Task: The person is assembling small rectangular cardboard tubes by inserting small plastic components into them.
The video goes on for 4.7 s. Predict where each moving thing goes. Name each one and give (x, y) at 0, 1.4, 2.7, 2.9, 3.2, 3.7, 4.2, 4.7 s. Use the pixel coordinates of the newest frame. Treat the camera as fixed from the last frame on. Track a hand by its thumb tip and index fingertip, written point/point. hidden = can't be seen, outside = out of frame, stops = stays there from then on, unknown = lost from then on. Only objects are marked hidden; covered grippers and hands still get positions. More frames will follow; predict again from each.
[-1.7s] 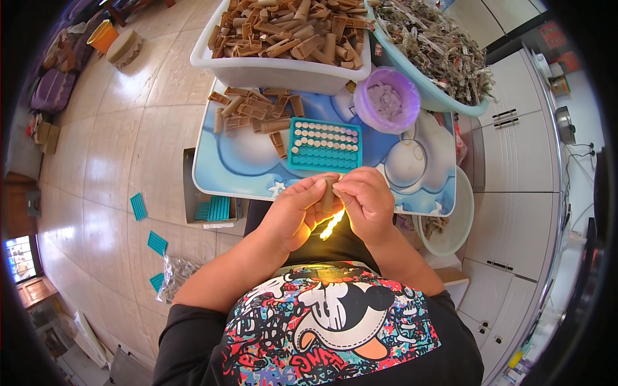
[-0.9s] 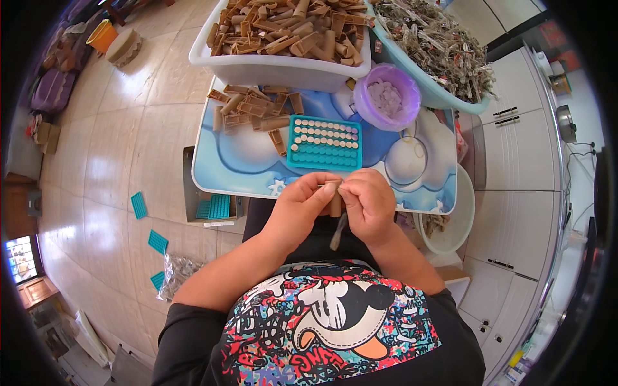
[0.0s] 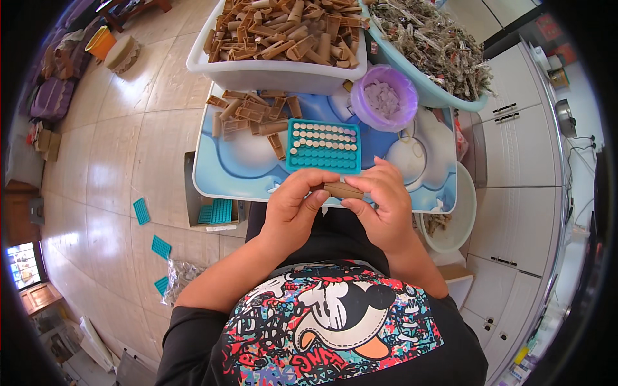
brown tube half-shell: (276, 147) (263, 142) hidden hidden (324, 201) (329, 206) (328, 207) (319, 191)
LED wire light string: hidden (426, 119) (333, 240) (336, 245) (352, 245) (325, 239) (319, 239) (320, 208)
left hand: (324, 191)/(332, 178) (263, 146)/(262, 132) (353, 203)/(358, 209) (355, 213)/(359, 219) (323, 166)/(337, 170) (312, 166)/(340, 174) (328, 188)/(337, 177) (320, 175)/(314, 157)
right hand: (344, 203)/(351, 181) (424, 125)/(425, 119) (371, 207)/(373, 197) (360, 208)/(361, 199) (364, 198)/(368, 195) (340, 193)/(344, 189) (339, 193)/(343, 190) (319, 213)/(331, 195)

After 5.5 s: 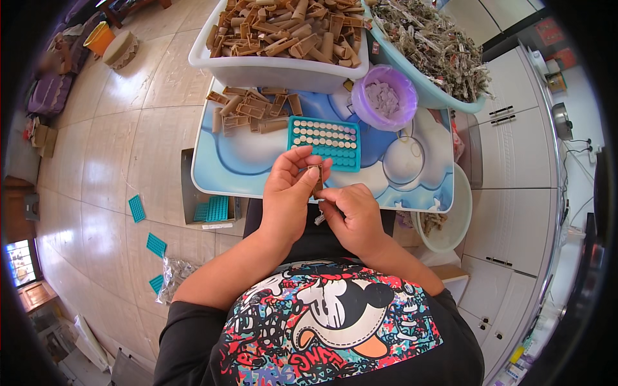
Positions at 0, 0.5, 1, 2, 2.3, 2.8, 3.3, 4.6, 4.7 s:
brown tube half-shell: (318, 181) (317, 189) (321, 203) (292, 179) (293, 177) (293, 178) hidden (292, 178) (292, 178)
LED wire light string: (320, 218) (319, 218) (317, 229) (299, 206) (298, 206) (299, 206) hidden (298, 207) (299, 207)
button cell battery: (294, 147) (294, 147) (294, 147) (290, 169) hidden hidden hidden hidden hidden
button cell battery: (296, 141) (296, 141) (296, 141) (296, 141) (296, 140) (289, 168) hidden hidden hidden
button cell battery: (303, 138) (303, 138) (303, 138) (303, 138) (303, 138) (302, 139) (302, 139) (287, 169) hidden
left hand: (315, 169)/(310, 151) (318, 173)/(313, 155) (326, 189)/(324, 175) (287, 170)/(293, 161) stops
right hand: (325, 204)/(323, 196) (332, 197)/(329, 188) (333, 191)/(336, 186) (301, 173)/(304, 166) (305, 147)/(306, 141) (300, 171)/(304, 164) (309, 144)/(307, 136) (296, 170)/(300, 165) (295, 171)/(299, 166)

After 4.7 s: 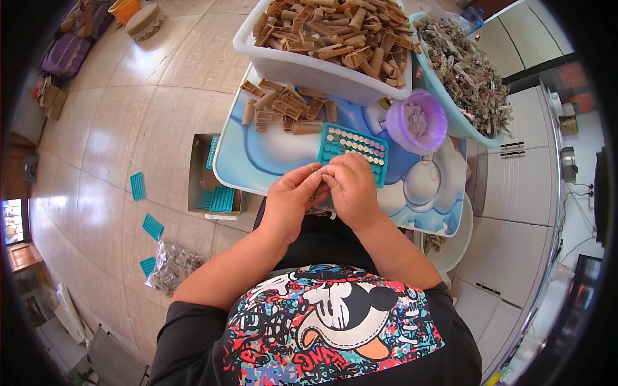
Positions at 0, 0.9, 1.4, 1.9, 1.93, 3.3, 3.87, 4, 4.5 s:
brown tube half-shell: (317, 183) (304, 184) (315, 189) (339, 202) (340, 203) (352, 204) (367, 210) (368, 210) (353, 202)
brown tube cover half: (307, 127) (298, 129) (399, 174) (404, 192) (404, 191) (355, 203) (370, 209) (371, 209) (355, 201)
LED wire light string: (320, 213) (309, 220) (323, 221) (345, 232) (346, 233) hidden hidden hidden (341, 236)
left hand: (315, 172)/(320, 167) (303, 181)/(312, 175) (314, 171)/(322, 170) (340, 186)/(350, 182) (340, 187)/(350, 183) (357, 203)/(368, 192) (360, 220)/(362, 204) (361, 221)/(361, 207) (355, 201)/(363, 185)
right hand: (323, 178)/(328, 174) (307, 139)/(307, 126) (393, 179)/(403, 161) (392, 206)/(408, 181) (390, 207)/(408, 181) (344, 226)/(360, 194) (378, 214)/(375, 199) (380, 214)/(375, 200) (418, 133)/(417, 127)

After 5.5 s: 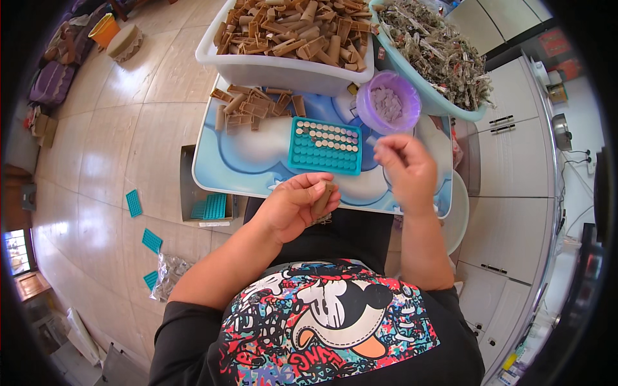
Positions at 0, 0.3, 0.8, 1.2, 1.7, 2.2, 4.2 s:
brown tube half-shell: (322, 200) (325, 198) (327, 205) (329, 201) (332, 191) (352, 187) hidden
brown tube cover half: (323, 199) (325, 197) (327, 204) (329, 200) (332, 190) (352, 186) hidden
LED wire light string: (323, 219) (321, 222) (321, 225) (320, 231) (345, 234) (363, 226) hidden
small clear plastic tab: (372, 141) (339, 190) (335, 193) (337, 194) hidden hidden hidden
left hand: (319, 183)/(329, 178) (320, 182)/(331, 177) (329, 185)/(336, 183) (326, 186)/(336, 183) (320, 176)/(324, 173) (330, 179)/(332, 182) (274, 151)/(276, 146)
right hand: (380, 149)/(382, 147) (350, 194)/(351, 189) (343, 200)/(345, 193) (344, 200)/(348, 194) (340, 203)/(348, 185) (361, 192)/(366, 183) (472, 16)/(475, 12)

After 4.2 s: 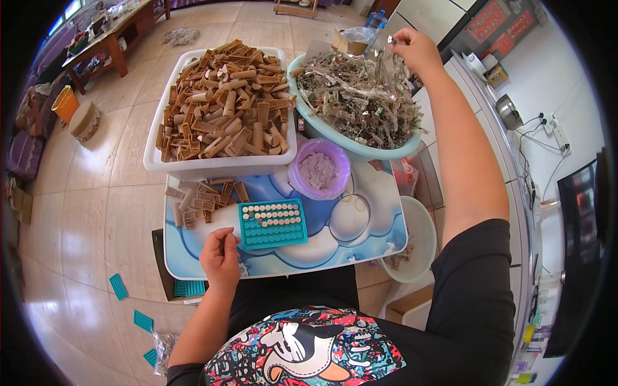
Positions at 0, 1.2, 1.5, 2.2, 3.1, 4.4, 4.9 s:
bunch of LED light strings: (388, 66) (370, 194) (356, 211) stops
LED wire light string: hidden hidden hidden (352, 134) (437, 42) (302, 253) (284, 274)
left hand: (230, 236)/(231, 230) (228, 234)/(229, 228) (228, 234)/(229, 228) (229, 236)/(229, 230) (232, 235)/(234, 228) (294, 252)/(296, 245) (276, 251)/(282, 247)
right hand: (389, 47)/(393, 41) (390, 179)/(393, 172) (387, 182)/(388, 181) (356, 146)/(357, 127) (438, 39)/(439, 36) (306, 259)/(311, 247) (291, 270)/(292, 252)

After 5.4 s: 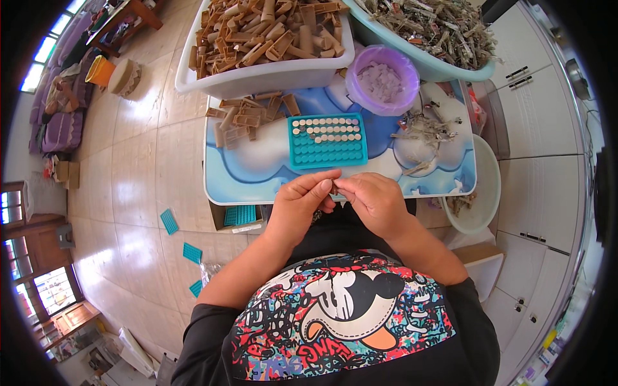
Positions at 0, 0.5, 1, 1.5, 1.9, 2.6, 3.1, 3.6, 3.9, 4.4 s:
LED wire light string: (326, 203) (329, 199) (319, 203) (321, 222) (323, 234) (303, 230) (301, 224) (322, 181) (308, 206) (306, 209)
brown tube half-shell: hidden hidden hidden (236, 127) (276, 154) (311, 176) (321, 191) (321, 190) (313, 180) (306, 171)
left hand: (328, 182)/(337, 173) (333, 189)/(339, 177) (280, 157)/(271, 138) (243, 138)/(239, 129) (271, 153)/(268, 153) (301, 165)/(311, 156) (312, 178)/(326, 167) (317, 181)/(326, 169) (309, 173)/(315, 163) (301, 169)/(301, 154)
right hand: (345, 190)/(342, 182) (343, 187)/(345, 182) (356, 180)/(356, 176) (350, 188)/(350, 184) (333, 188)/(334, 185) (326, 193)/(327, 189) (332, 177)/(334, 174) (335, 178)/(338, 177) (327, 180)/(338, 164) (309, 195)/(322, 149)

